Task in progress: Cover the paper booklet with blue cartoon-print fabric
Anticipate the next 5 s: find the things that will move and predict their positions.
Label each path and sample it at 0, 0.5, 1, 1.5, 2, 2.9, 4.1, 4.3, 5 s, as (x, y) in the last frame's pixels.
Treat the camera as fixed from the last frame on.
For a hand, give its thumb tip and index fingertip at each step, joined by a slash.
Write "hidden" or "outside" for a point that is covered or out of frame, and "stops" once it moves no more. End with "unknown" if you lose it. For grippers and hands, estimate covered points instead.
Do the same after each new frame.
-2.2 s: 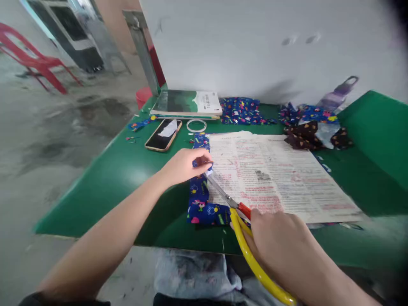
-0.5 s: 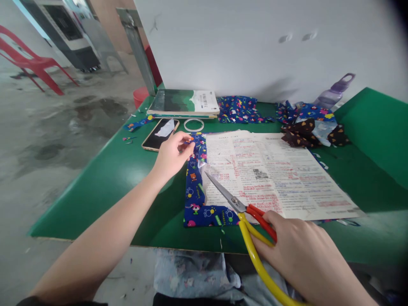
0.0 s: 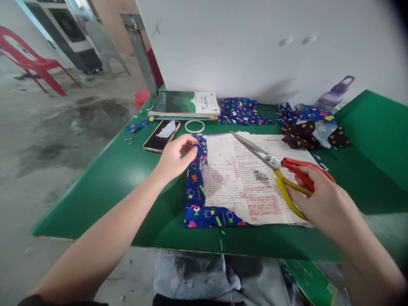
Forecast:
red and yellow handled scissors: (277, 165) (269, 134) (250, 146) (243, 158) (238, 162) (235, 164) (247, 147) stops
small pale fabric offcut strip: hidden hidden (199, 159) (198, 157) (199, 160) (196, 157) (180, 133) (178, 140) hidden
left hand: (195, 149)/(197, 147) (190, 150)/(194, 152) (190, 145)/(193, 143) (191, 150)/(196, 151) (197, 155)/(201, 159) (190, 150)/(197, 152) (172, 140)/(176, 122) (182, 145)/(188, 135) (191, 143)/(191, 141)
right hand: (285, 185)/(292, 173) (269, 150)/(275, 137) (253, 155)/(260, 144) (251, 162)/(251, 153) (245, 166)/(247, 157) (242, 167)/(247, 161) (250, 155)/(256, 150) stops

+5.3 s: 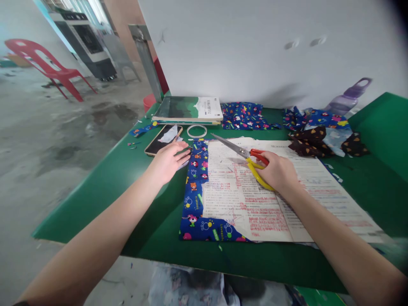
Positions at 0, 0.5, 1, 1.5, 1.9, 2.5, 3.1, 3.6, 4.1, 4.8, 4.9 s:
red and yellow handled scissors: (247, 156) (247, 156) (247, 156) (247, 156) (250, 151) (258, 143) (249, 164) (252, 210) (255, 235) (243, 227) (241, 225)
left hand: (184, 148)/(186, 145) (187, 149)/(188, 145) (188, 149)/(187, 146) (195, 154)/(194, 147) (201, 159)/(202, 160) (206, 166)/(203, 173) (203, 177)/(207, 172) stops
right hand: (253, 163)/(258, 160) (252, 164)/(257, 160) (252, 164)/(257, 161) (252, 164)/(257, 160) (251, 162)/(256, 158) (248, 159)/(256, 161) (256, 185)/(261, 191) (266, 244)/(273, 252) (272, 273)/(273, 268) (261, 260)/(264, 257) (256, 258)/(263, 258)

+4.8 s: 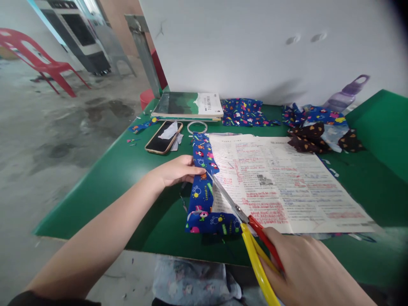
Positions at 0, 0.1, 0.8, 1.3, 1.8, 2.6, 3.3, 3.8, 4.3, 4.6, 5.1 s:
red and yellow handled scissors: (245, 220) (244, 218) (233, 206) (231, 203) (229, 200) (235, 201) (296, 178) (324, 172) (276, 198) (253, 211) (243, 209)
left hand: (207, 172)/(208, 169) (207, 172)/(209, 168) (209, 171)/(212, 165) (210, 170)/(213, 166) (210, 169)/(212, 165) (208, 163)/(212, 162) (208, 163)/(211, 160) (206, 164)/(210, 159) (206, 163)/(208, 160) stops
right hand: (263, 251)/(266, 248) (259, 249)/(265, 249) (241, 231)/(250, 236) (237, 227)/(248, 241) (239, 225)/(245, 242) (241, 228)/(252, 235) (286, 210)/(287, 194) (314, 203)/(298, 187) unknown

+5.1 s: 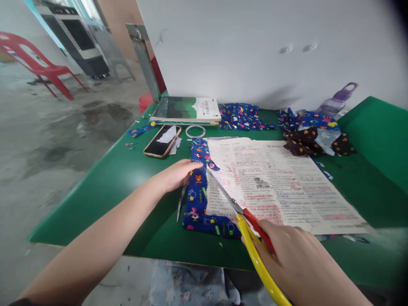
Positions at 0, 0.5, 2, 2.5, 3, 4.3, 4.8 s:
red and yellow handled scissors: (240, 212) (235, 204) (223, 189) (223, 188) (222, 186) (222, 183) (225, 190)
right hand: (255, 234)/(262, 246) (245, 224)/(258, 242) (227, 204)/(240, 224) (230, 205)/(240, 223) (228, 205)/(240, 224) (233, 205)/(235, 221) (235, 207)/(244, 229)

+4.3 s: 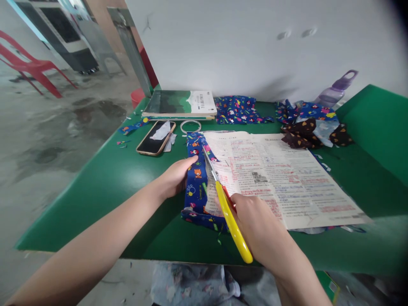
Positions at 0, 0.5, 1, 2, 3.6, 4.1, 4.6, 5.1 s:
red and yellow handled scissors: (218, 180) (222, 187) (256, 172) (272, 143) (264, 149) (267, 148) (273, 141) (252, 155)
blue cartoon-print fabric sheet: (196, 187) (195, 187) (191, 192) (190, 198) stops
left hand: (201, 158)/(206, 163) (200, 158)/(205, 162) (201, 162)/(198, 169) (205, 169)/(205, 149) (205, 176)/(214, 160) (201, 166)/(207, 165) (205, 166)/(206, 158) (191, 153)/(198, 148)
right hand: (230, 203)/(233, 219) (232, 205)/(242, 226) (267, 200)/(272, 203) (275, 159)/(279, 152) (268, 162)/(272, 155) (268, 162)/(273, 157) (273, 157)/(275, 153) (258, 170)/(263, 166)

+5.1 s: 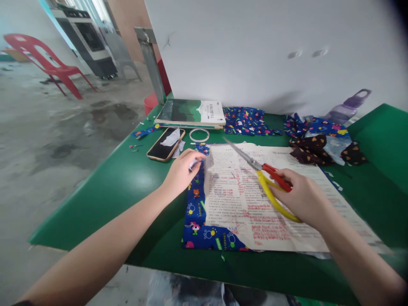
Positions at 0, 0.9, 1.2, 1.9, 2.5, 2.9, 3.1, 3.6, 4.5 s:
red and yellow handled scissors: (260, 168) (276, 163) (276, 165) (247, 194) (237, 198) (228, 195) (224, 191) (218, 187) (215, 184)
left hand: (200, 163)/(207, 158) (197, 163)/(205, 157) (197, 161)/(205, 157) (199, 161)/(199, 153) (199, 160)/(201, 156) (201, 159)/(203, 160) stops
right hand: (265, 184)/(271, 181) (278, 181)/(278, 176) (278, 183)/(274, 180) (253, 216)/(261, 206) (242, 222)/(260, 218) (230, 217)/(248, 219) (225, 213)/(244, 215) (212, 207)/(233, 213) (210, 202)/(228, 211)

